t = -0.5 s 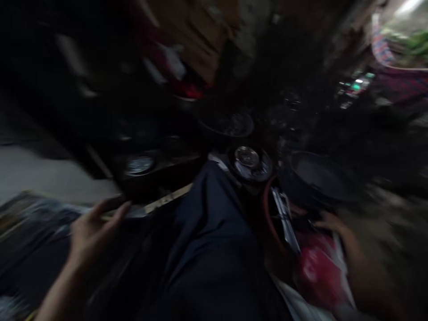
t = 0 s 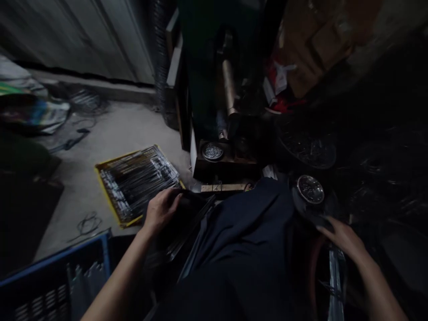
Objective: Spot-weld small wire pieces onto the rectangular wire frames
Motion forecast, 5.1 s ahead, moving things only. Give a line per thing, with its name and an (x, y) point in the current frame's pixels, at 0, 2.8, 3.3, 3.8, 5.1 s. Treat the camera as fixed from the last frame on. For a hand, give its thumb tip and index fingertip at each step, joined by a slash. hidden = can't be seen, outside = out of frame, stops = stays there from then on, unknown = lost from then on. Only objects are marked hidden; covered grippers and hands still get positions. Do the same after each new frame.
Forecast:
rectangular wire frame: hidden hidden hidden (229, 184) (232, 193)
small U-shaped wire piece: hidden hidden hidden (317, 145) (226, 160)
right hand: (321, 226)/(323, 220) (311, 154)/(310, 153) (300, 155)/(304, 154) (315, 145)/(318, 149) (231, 147)/(234, 151)

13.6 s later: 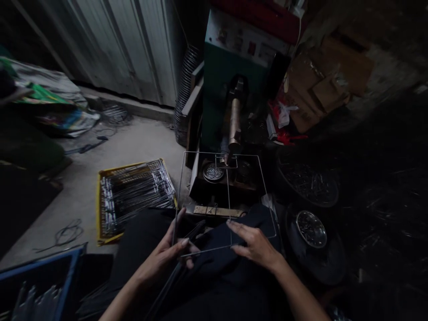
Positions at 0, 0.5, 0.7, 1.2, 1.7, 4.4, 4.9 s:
rectangular wire frame: (226, 198) (225, 195) (225, 195) (222, 154) (223, 141) hidden hidden
small U-shaped wire piece: (226, 166) (225, 162) (225, 163) (221, 131) (220, 121) hidden hidden
straight wire crossbar: (229, 201) (229, 197) (229, 197) (225, 157) (224, 142) hidden hidden
short wire pin: hidden hidden hidden hidden hidden (298, 213) (253, 193)
left hand: (188, 237)/(182, 213) (189, 231)/(182, 207) (189, 232)/(183, 208) (195, 176)/(188, 159) (195, 159)/(188, 146) unknown
right hand: (234, 249)/(227, 222) (234, 241)/(226, 216) (235, 242)/(227, 217) (230, 184)/(231, 170) (233, 166)/(233, 158) (300, 207)/(301, 208) (253, 190)/(255, 191)

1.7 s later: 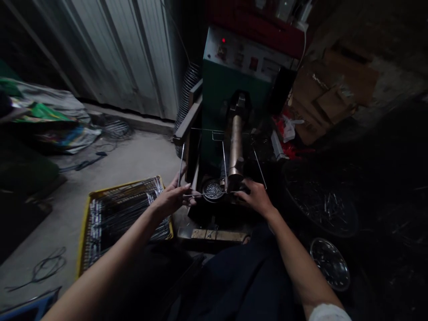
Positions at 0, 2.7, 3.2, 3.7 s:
rectangular wire frame: (224, 163) hidden hidden (209, 219)
short wire pin: hidden (315, 246) (260, 224) (244, 225)
right hand: (236, 193)/(236, 183) (317, 239)/(317, 240) (260, 221)/(262, 221) (239, 225)/(239, 226)

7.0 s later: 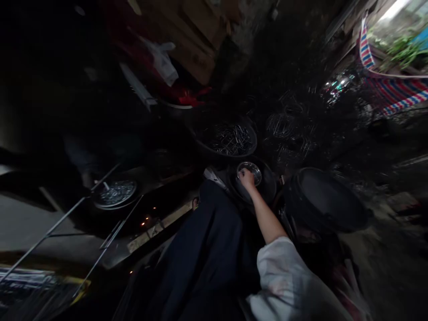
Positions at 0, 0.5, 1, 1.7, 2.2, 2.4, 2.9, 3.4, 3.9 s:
rectangular wire frame: hidden hidden hidden (111, 190) (113, 178) (112, 174) (111, 176) (123, 166) (130, 184)
short wire pin: hidden hidden (225, 164) (84, 217) (84, 205) (83, 202) (79, 206) (103, 188) hidden
right hand: (238, 174)/(237, 174) (246, 177)/(247, 177) (222, 167)/(224, 171) (74, 220)/(94, 218) (80, 211)/(93, 207) (81, 208)/(90, 204) (79, 205)/(91, 203) (97, 195)/(105, 196) (110, 260)/(115, 260)

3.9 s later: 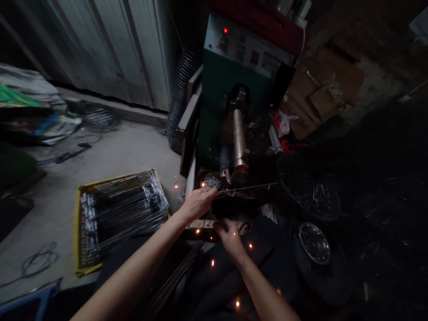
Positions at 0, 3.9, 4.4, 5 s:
small U-shaped wire piece: hidden hidden (308, 198) (316, 186)
right hand: (216, 225)/(215, 227) (304, 202)/(307, 203) (306, 197)/(307, 196) (313, 185)/(311, 186)

